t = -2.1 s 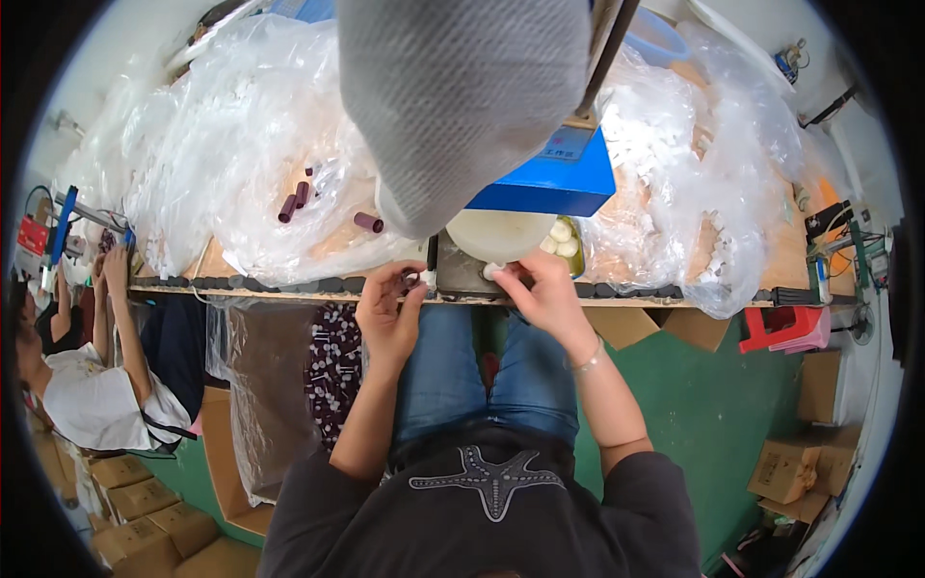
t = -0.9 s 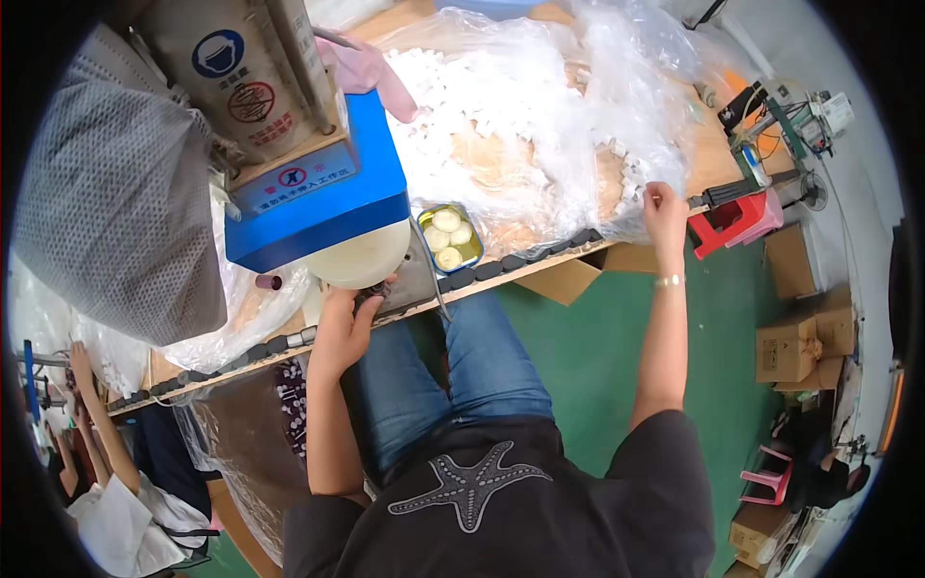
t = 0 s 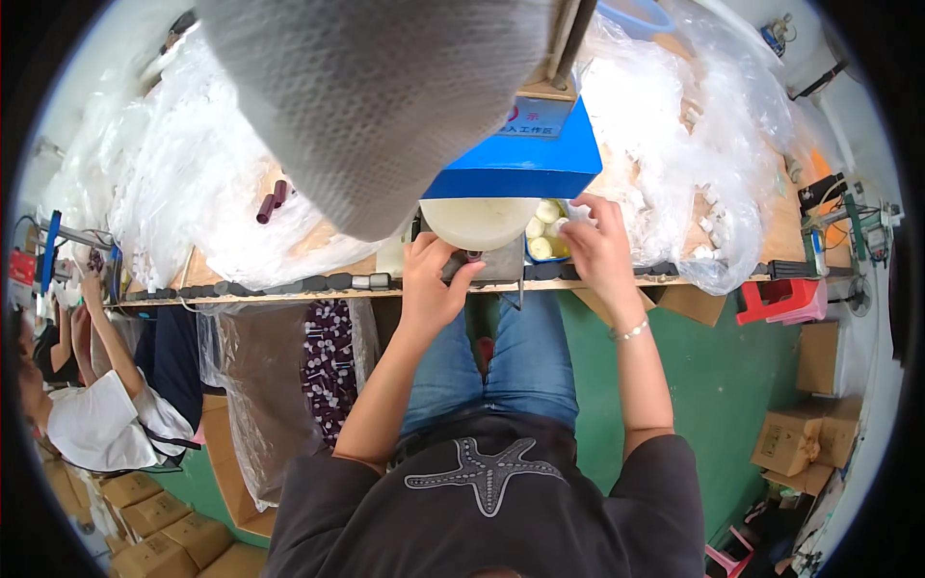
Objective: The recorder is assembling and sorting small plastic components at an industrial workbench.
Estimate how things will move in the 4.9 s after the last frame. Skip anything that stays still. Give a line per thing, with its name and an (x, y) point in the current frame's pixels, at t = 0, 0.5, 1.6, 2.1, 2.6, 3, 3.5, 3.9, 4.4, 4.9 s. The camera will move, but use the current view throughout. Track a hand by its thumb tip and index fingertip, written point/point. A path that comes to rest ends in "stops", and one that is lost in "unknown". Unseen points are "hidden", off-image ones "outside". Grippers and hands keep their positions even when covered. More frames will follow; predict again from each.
purple plastic tube: (461, 262) (457, 264) (461, 264) (316, 365) hidden hidden hidden hidden hidden hidden
purple plastic tube: (348, 217) (348, 217) (348, 217) (348, 217) (359, 220) (374, 264) (464, 261) stops
white plastic insert: (575, 212) (471, 254) (469, 252) hidden hidden hidden hidden hidden hidden hidden
white plastic insert: hidden hidden hidden hidden hidden hidden hidden (576, 210) (474, 252) (474, 251)
left hand: (478, 264)/(471, 243) (476, 265)/(470, 244) (475, 267)/(466, 240) (328, 372)/(317, 356) (353, 227)/(359, 204) (388, 262)/(378, 235) (481, 268)/(474, 248) (472, 269)/(469, 241) stops
right hand: (570, 234)/(572, 229) (478, 254)/(483, 241) (634, 149)/(635, 140) (610, 167)/(612, 160) (473, 263)/(480, 256) (612, 209)/(611, 203) (647, 198)/(646, 194) (561, 231)/(564, 228) (484, 250)/(487, 218) (473, 260)/(479, 241)

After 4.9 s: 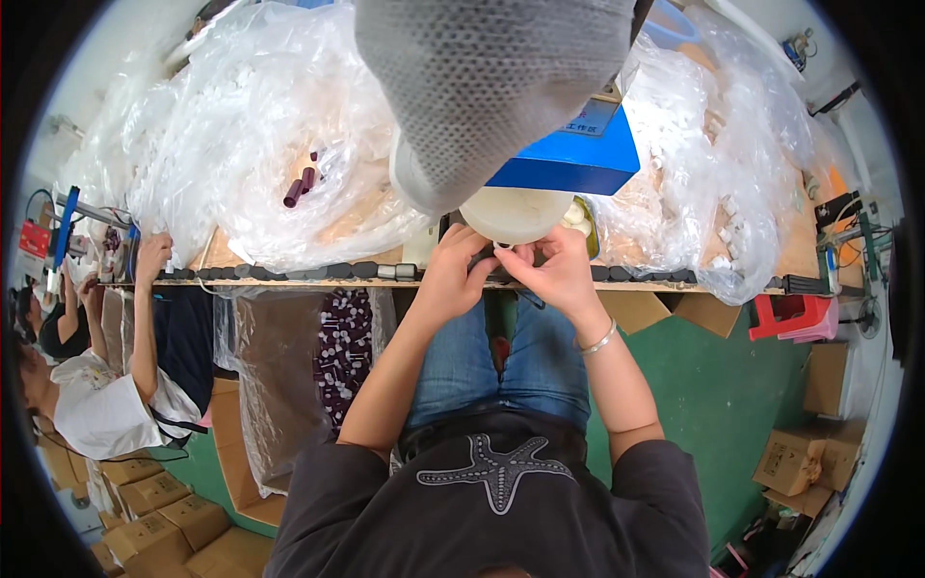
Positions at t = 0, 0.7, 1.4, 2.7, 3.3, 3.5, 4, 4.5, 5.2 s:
purple plastic tube: (293, 192) (293, 192) (293, 192) (442, 252) (484, 255) (486, 254) (490, 255) (478, 254) (482, 255)
left hand: (492, 263)/(501, 234) (499, 267)/(490, 237) (320, 318)/(313, 307) (446, 257)/(435, 234) (505, 260)/(491, 241) (501, 262)/(495, 238) (495, 264)/(500, 239) (487, 262)/(500, 245) (502, 262)/(500, 243)
right hand: (501, 254)/(508, 236) (637, 165)/(639, 154) (640, 185)/(637, 169) (508, 263)/(510, 245) (728, 236)/(733, 245) (720, 226)/(724, 233) (718, 214)/(722, 222) (712, 204)/(717, 211) (590, 229)/(592, 225)

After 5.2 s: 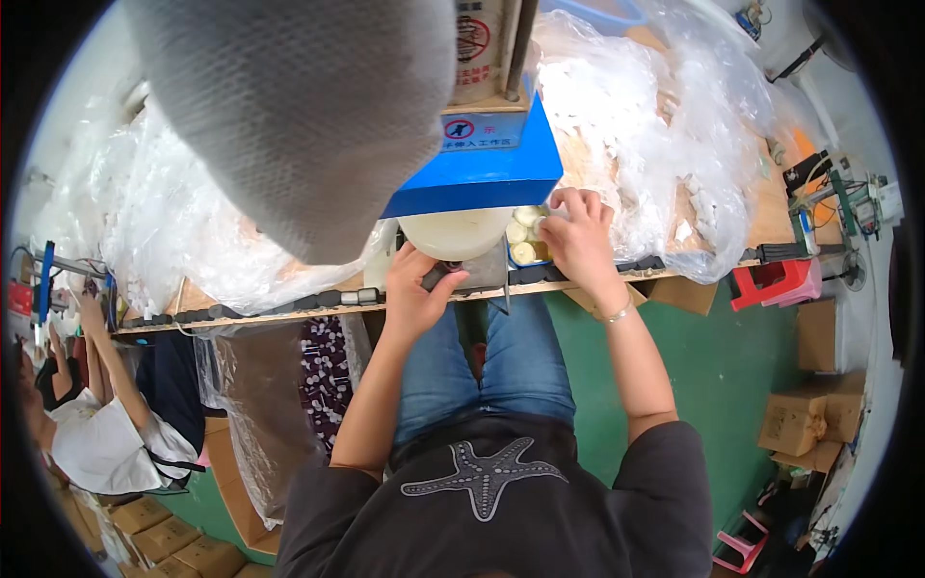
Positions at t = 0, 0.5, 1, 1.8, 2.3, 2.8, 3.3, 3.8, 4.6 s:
purple plastic tube: (441, 270) (447, 270) (459, 268) hidden hidden hidden hidden hidden hidden
purple plastic tube: (262, 221) (262, 221) (262, 221) (262, 221) (272, 227) (282, 234) (404, 256) (252, 222) (284, 250)
white plastic insert: (551, 212) (461, 261) (461, 261) hidden hidden hidden hidden hidden hidden
left hand: (462, 275)/(457, 256) (466, 273)/(463, 253) (463, 289)/(442, 251) (384, 311)/(371, 292) (262, 207)/(261, 205) (289, 241)/(275, 223) (424, 271)/(410, 243) (272, 217)/(262, 207) (284, 244)/(283, 221)
right hand: (548, 229)/(550, 225) (474, 249)/(473, 230) (508, 274)/(510, 255) (582, 135)/(583, 126) (469, 262)/(476, 257) (466, 278)/(465, 265) (494, 282)/(496, 255) (466, 262)/(470, 251) (549, 380)/(557, 384)

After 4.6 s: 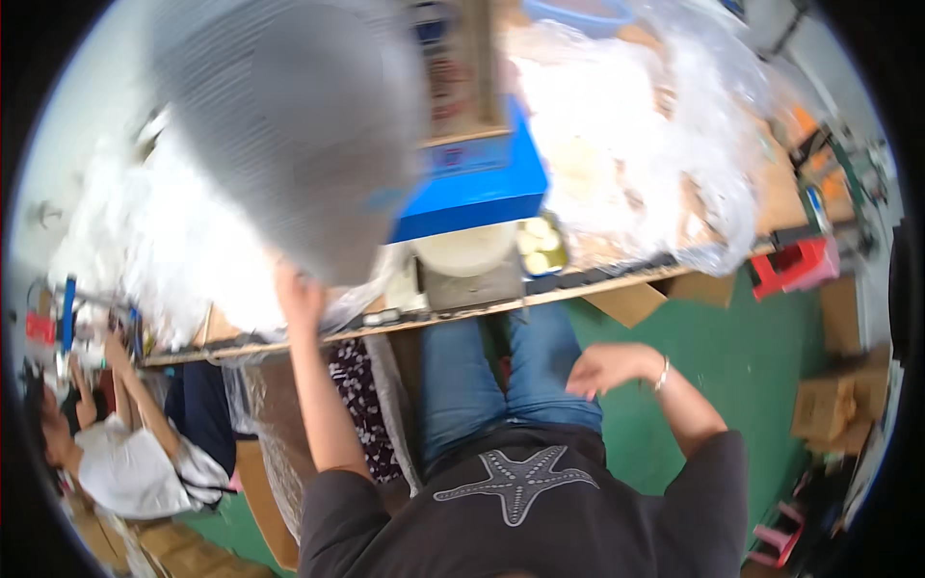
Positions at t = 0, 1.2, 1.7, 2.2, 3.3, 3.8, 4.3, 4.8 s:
purple plastic tube: (303, 277) (327, 300) (343, 338) (371, 355) (366, 349) (365, 367) (381, 328) (405, 335)
white plastic insert: hidden hidden hidden hidden hidden hidden (606, 165) (474, 279)
clear plastic bag of white parts: (593, 130) (593, 130) (593, 130) (599, 116) (596, 112) (600, 141) stops
left hand: (302, 272)/(300, 250) (332, 294)/(328, 283) (352, 324)/(343, 310) (385, 349)/(379, 334) (373, 349)/(370, 335) (372, 363)/(369, 347) (398, 329)/(379, 308) (415, 341)/(400, 319)
right hand: (572, 386)/(580, 389) (369, 282)/(365, 254) (611, 139)/(606, 130) (537, 152)/(537, 145) (643, 19)/(637, 22) (574, 171)/(570, 162) (604, 172)/(607, 168) (467, 289)/(479, 274)

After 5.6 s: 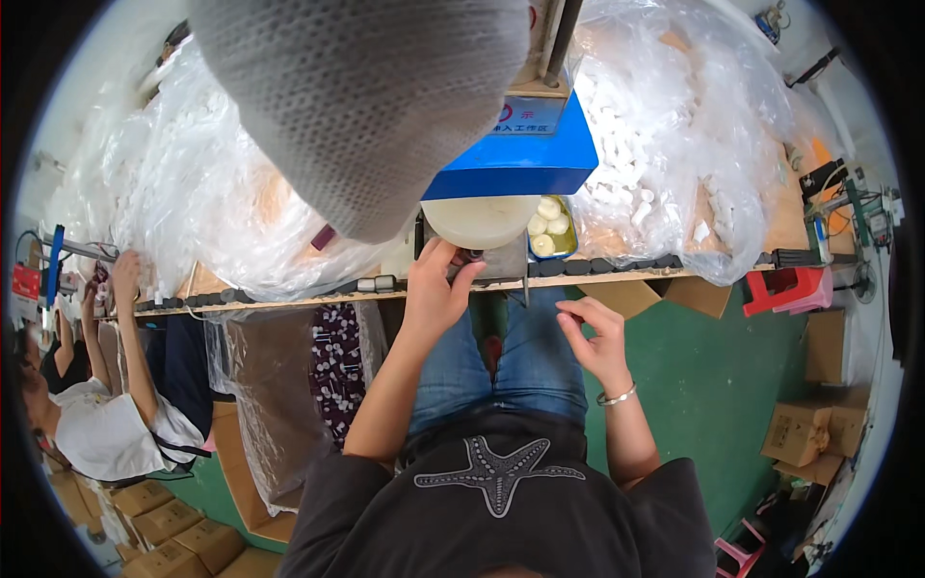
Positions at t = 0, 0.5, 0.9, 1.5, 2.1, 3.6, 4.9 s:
left hand: (479, 265)/(472, 244) (483, 266)/(470, 244) (468, 265)/(463, 244) (467, 267)/(460, 248) (468, 266)/(464, 250) (471, 279)/(453, 246) (313, 334)/(302, 322)
right hand: (562, 315)/(561, 306) (599, 293)/(600, 284) (708, 211)/(712, 205) (692, 187)/(692, 179) (686, 215)/(692, 212) (528, 291)/(532, 259) (483, 262)/(489, 257)

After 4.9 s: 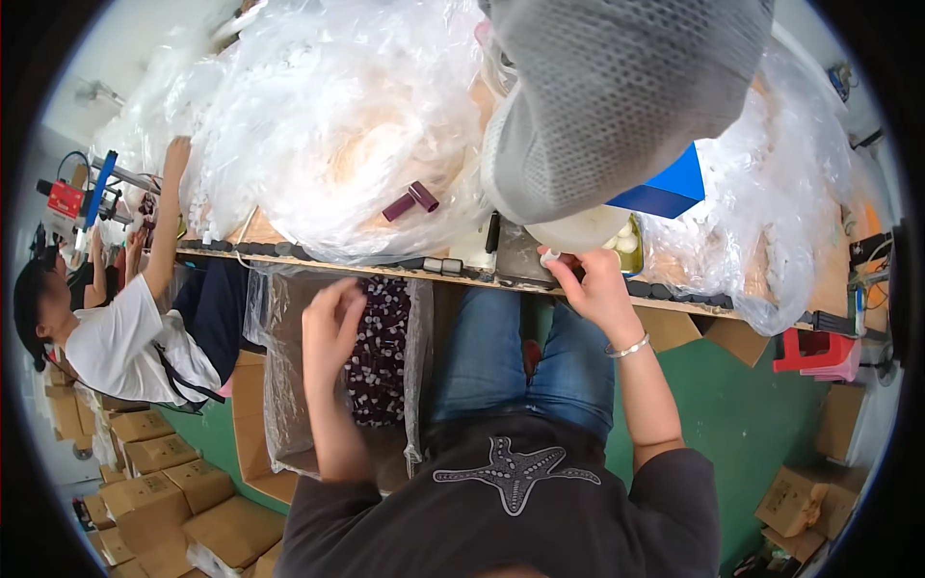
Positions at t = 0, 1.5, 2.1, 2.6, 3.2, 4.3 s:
purple plastic tube: (399, 207) (518, 260) (518, 259) (523, 257) (531, 260) hidden
left hand: (364, 303)/(354, 290) (540, 268)/(538, 243) (536, 262)/(538, 244) (542, 264)/(541, 245) (549, 267)/(549, 244) (507, 284)/(498, 248)
right hand: (550, 265)/(556, 261) (724, 227)/(726, 219) (775, 269)/(779, 272) (764, 267)/(770, 273) (630, 246)/(631, 244) (691, 304)/(693, 297)

